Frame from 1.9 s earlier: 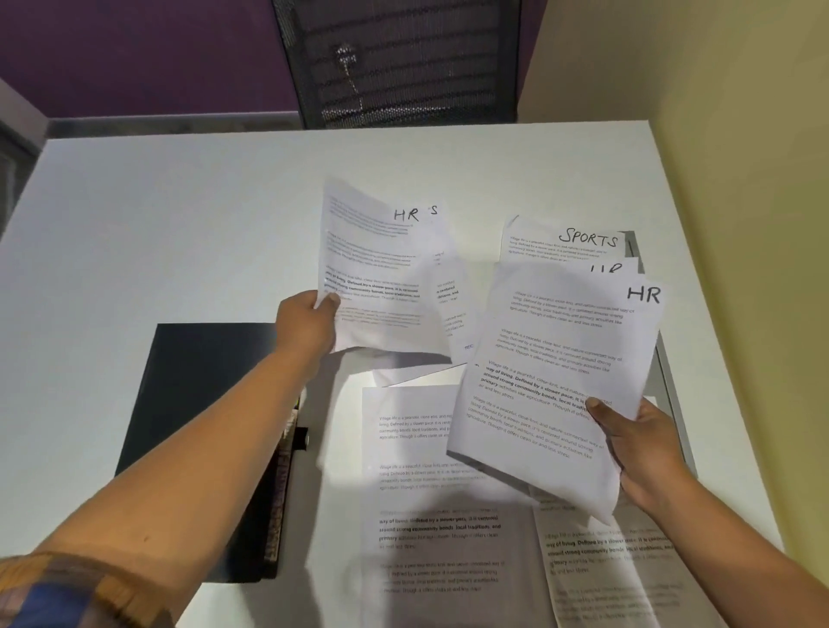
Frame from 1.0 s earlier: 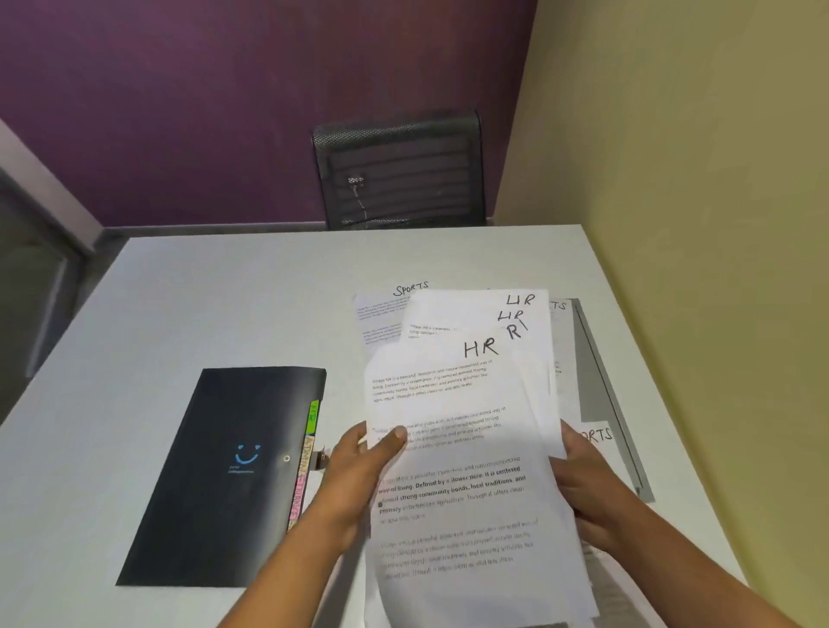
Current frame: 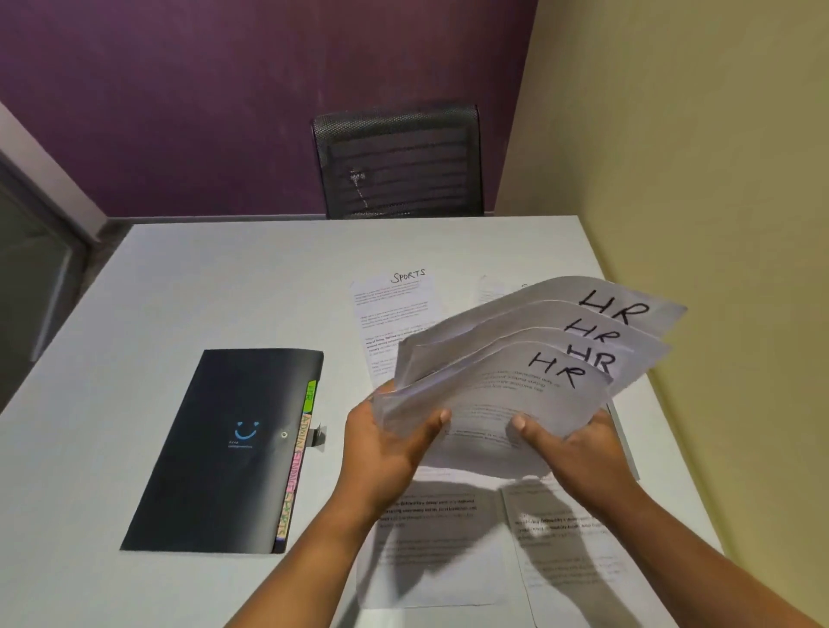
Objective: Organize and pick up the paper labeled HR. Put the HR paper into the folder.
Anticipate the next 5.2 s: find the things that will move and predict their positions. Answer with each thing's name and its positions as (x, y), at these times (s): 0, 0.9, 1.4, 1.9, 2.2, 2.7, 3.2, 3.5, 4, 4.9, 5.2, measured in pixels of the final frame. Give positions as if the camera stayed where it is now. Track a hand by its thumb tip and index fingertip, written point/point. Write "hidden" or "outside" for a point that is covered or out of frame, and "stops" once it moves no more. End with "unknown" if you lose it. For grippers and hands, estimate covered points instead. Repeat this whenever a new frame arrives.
black folder with smiley: (228, 445) (228, 445) (228, 445) (228, 445) (228, 445) (228, 445) (230, 442) (221, 441) (219, 458) (220, 461) (230, 462)
stack of HR papers: (512, 375) (480, 430) (467, 412) (453, 413) (415, 441) (395, 455) (400, 457) (387, 446) (311, 423) (288, 432) (278, 451)
left hand: (447, 413)/(430, 375) (446, 433)/(437, 407) (426, 425)/(423, 409) (378, 467)/(387, 470) (333, 503)/(338, 500) (274, 518)/(230, 486) (262, 523)/(232, 484) (241, 515)/(225, 496) (216, 505)/(219, 519) (237, 527)/(230, 484) (251, 540)/(237, 488)
right hand: (513, 421)/(528, 396) (507, 445)/(511, 412) (491, 446)/(494, 427) (495, 434)/(490, 431) (455, 462)/(454, 456) (432, 489)/(432, 485) (430, 493)/(431, 490) (425, 467)/(417, 467) (360, 428)/(350, 449) (308, 427)/(311, 440) (274, 434)/(284, 436)

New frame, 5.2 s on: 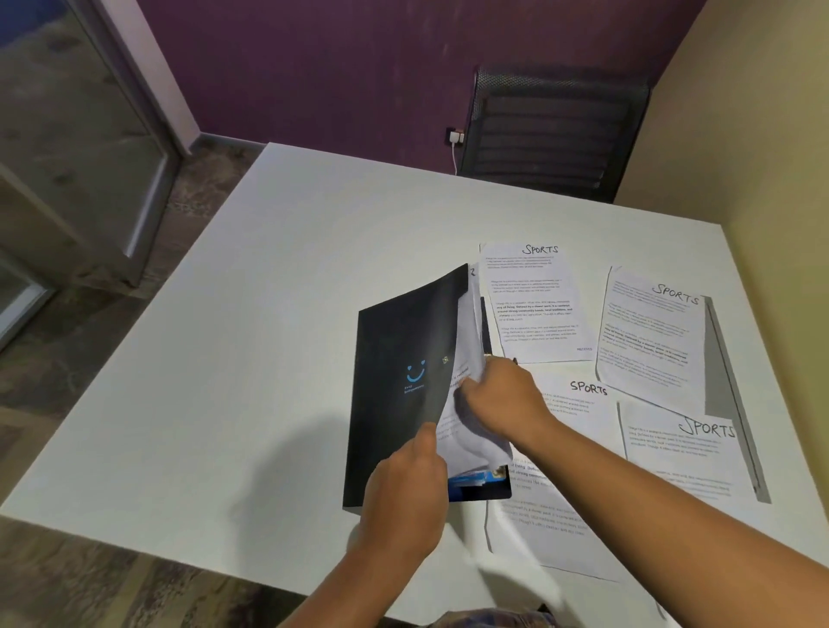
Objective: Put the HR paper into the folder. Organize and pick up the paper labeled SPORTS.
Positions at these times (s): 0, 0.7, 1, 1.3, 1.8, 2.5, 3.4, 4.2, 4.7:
stack of HR papers: (466, 388) (441, 370) (444, 377) (463, 412) hidden hidden hidden hidden hidden
sheet labeled SPORTS: (551, 499) (551, 499) (551, 499) (551, 499) (551, 499) (569, 466) (595, 454) (532, 377) (740, 363)
sheet labeled SPORTS: (686, 466) (686, 466) (686, 466) (686, 466) (686, 466) (718, 516) (769, 533) (619, 468) (717, 428)
left hand: (454, 464)/(433, 413) (423, 446)/(412, 412) (434, 442)/(418, 402) (466, 456)/(441, 397) (477, 481)/(455, 435) (549, 495)/(505, 477) (540, 492)/(547, 472) (543, 441)/(551, 442) (601, 422)/(617, 418)
right hand: (467, 372)/(468, 376) (476, 391)/(477, 390) (447, 394)/(457, 392) (503, 409)/(508, 404) (665, 513)/(678, 531) (766, 551)/(789, 541) (793, 602)/(788, 600) (648, 486)/(641, 485) (702, 449)/(716, 431)

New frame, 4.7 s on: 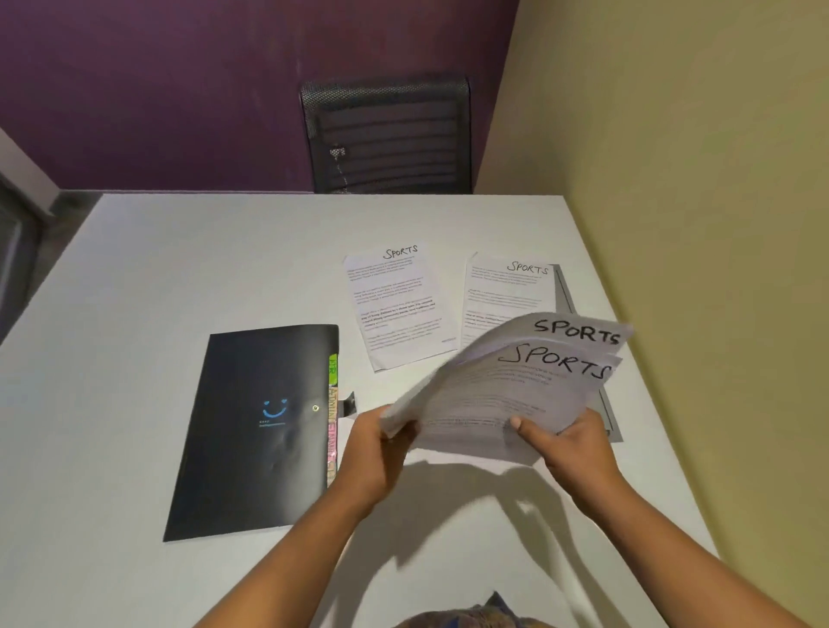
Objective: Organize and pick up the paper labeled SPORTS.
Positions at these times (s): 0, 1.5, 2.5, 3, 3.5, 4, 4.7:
sheet labeled SPORTS: (518, 334) (364, 343) (344, 340) (342, 334) (361, 327) (392, 341) hidden
sheet labeled SPORTS: (499, 401) (441, 372) (417, 379) (420, 375) (424, 417) (450, 398) (461, 405)
sheet labeled SPORTS: (508, 291) (517, 314) (518, 319) (527, 318) (453, 339) (483, 311) (518, 338)
SPORTS sheet stamped RECEIVED: (399, 306) (399, 306) (399, 306) (399, 306) (399, 306) (374, 290) (356, 265)
left hand: (421, 418)/(426, 412) (388, 388)/(392, 378) (373, 396)/(374, 381) (372, 395)/(374, 382) (383, 381)/(383, 370) (367, 311)/(366, 325) (346, 263)/(347, 268)
right hand: (510, 420)/(519, 400) (541, 366)/(557, 368) (551, 380)/(556, 377) (547, 381)/(545, 382) (498, 356)/(493, 358) (487, 321)/(489, 319) (526, 346)/(527, 331)

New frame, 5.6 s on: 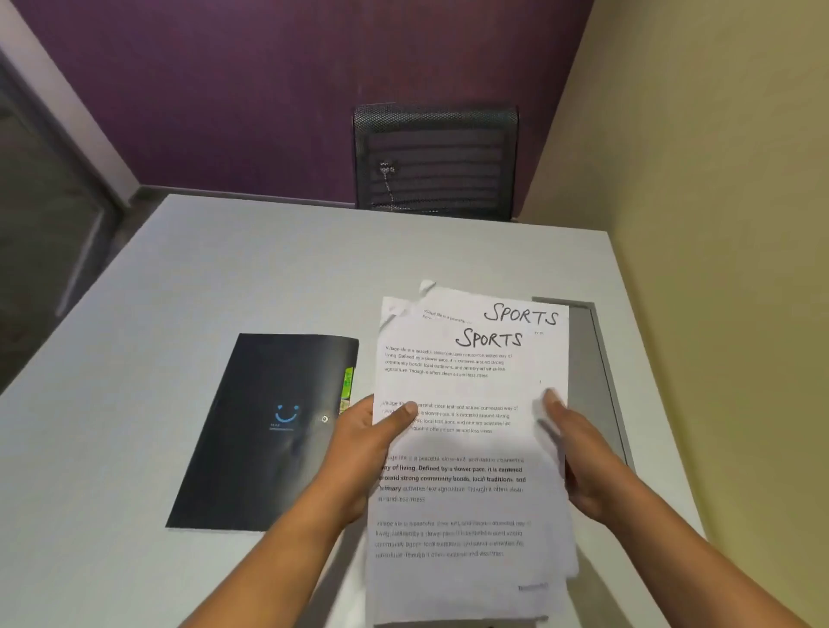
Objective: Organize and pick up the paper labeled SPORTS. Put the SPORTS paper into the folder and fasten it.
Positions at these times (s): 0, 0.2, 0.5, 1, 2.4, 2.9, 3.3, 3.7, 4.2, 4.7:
black folder with smiley: (268, 427) (268, 427) (268, 427) (268, 427) (268, 427) (268, 427) (268, 427) (268, 427) (266, 412) (273, 406)
sheet labeled SPORTS: (499, 311) (514, 303) (561, 324) hidden hidden hidden hidden hidden hidden hidden
SPORTS sheet stamped RECEIVED: (464, 460) (481, 458) (502, 403) (496, 443) (507, 434) (463, 448) (411, 466) (460, 473) (512, 457) (550, 443)
left hand: (413, 410)/(419, 396) (433, 431)/(436, 411) (443, 411)/(446, 387) (452, 414)/(461, 413) (419, 445)/(421, 454) (402, 465)/(413, 459) (363, 476)/(374, 486) (321, 503)/(269, 462) (291, 488)/(293, 439) (297, 483)/(276, 416)
right hand: (536, 381)/(512, 393) (516, 436)/(514, 414) (528, 417)/(541, 389) (546, 430)/(553, 380) (512, 461)/(520, 440) (502, 477)/(497, 487) (486, 506)/(475, 497) (524, 517)/(514, 510) (572, 499)/(559, 499) (597, 483)/(585, 483)

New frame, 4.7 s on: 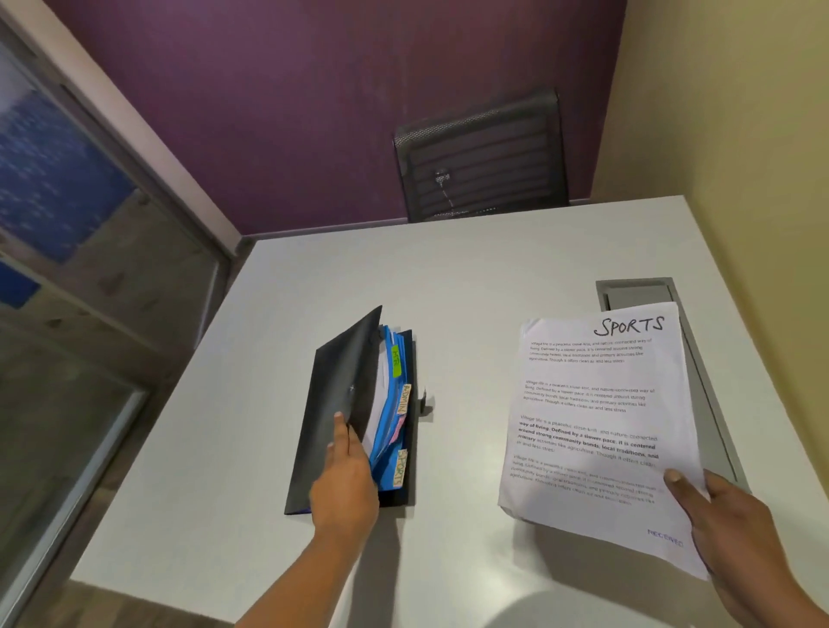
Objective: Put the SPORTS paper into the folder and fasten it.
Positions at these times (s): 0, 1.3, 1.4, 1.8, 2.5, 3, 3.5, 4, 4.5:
black folder with smiley: (350, 412) (389, 388) (412, 380) (470, 380) (468, 387) (459, 385) (476, 384) (490, 385) (506, 392)
SPORTS sheet stamped RECEIVED: (602, 430) (559, 383) (542, 372) (593, 360) (556, 377) (521, 384) (520, 398) (538, 474) (564, 411)
left hand: (370, 478)/(345, 419) (399, 455)/(385, 391) (422, 459)/(404, 391) (488, 464)/(474, 398) (498, 470)/(488, 400) (486, 464)/(471, 395) (497, 455)/(483, 395) (518, 465)/(510, 405) (542, 485)/(533, 399)
right hand: (670, 472)/(657, 472) (630, 414)/(612, 425) (620, 394)/(596, 410) (684, 382)/(650, 419) (612, 370)/(617, 412) (556, 374)/(555, 401) (536, 402)/(542, 410) (532, 411)/(538, 408) (587, 367)/(611, 352)

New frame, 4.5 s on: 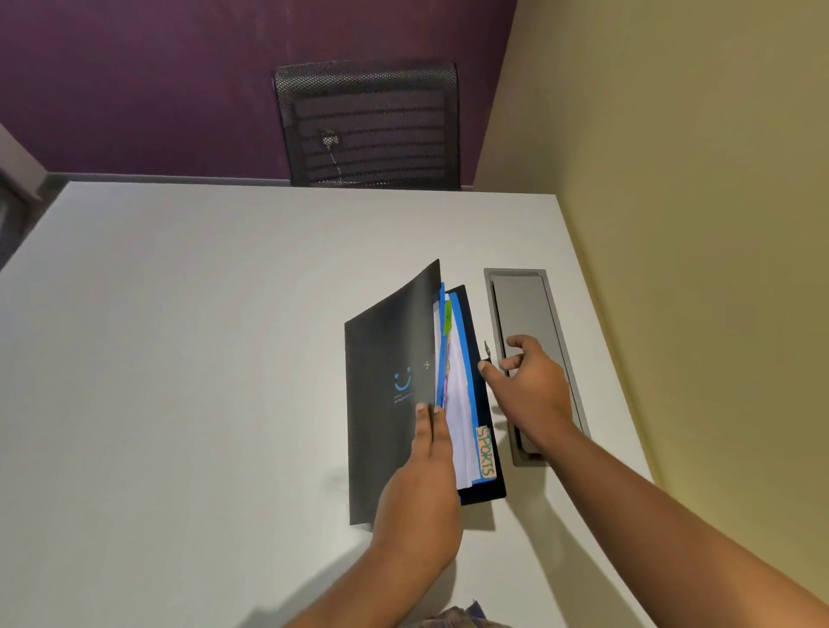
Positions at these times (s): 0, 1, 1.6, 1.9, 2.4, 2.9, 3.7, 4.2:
black folder with smiley: (404, 388) (410, 408) (411, 400) (410, 399) (410, 399) (409, 400) (402, 404) (397, 391)
left hand: (439, 486)/(433, 397) (418, 465)/(383, 398) (419, 458)/(386, 393) (418, 460)/(385, 392) (419, 458)/(385, 392) (419, 462)/(385, 394) (376, 511)/(370, 464) (372, 482)/(368, 434)
right hand: (483, 360)/(504, 344) (489, 393)/(480, 386) (456, 386)/(467, 387) (455, 388)/(458, 377) (459, 389)/(463, 384) (460, 389)/(469, 385) (438, 529)/(451, 473) (443, 499)/(448, 455)

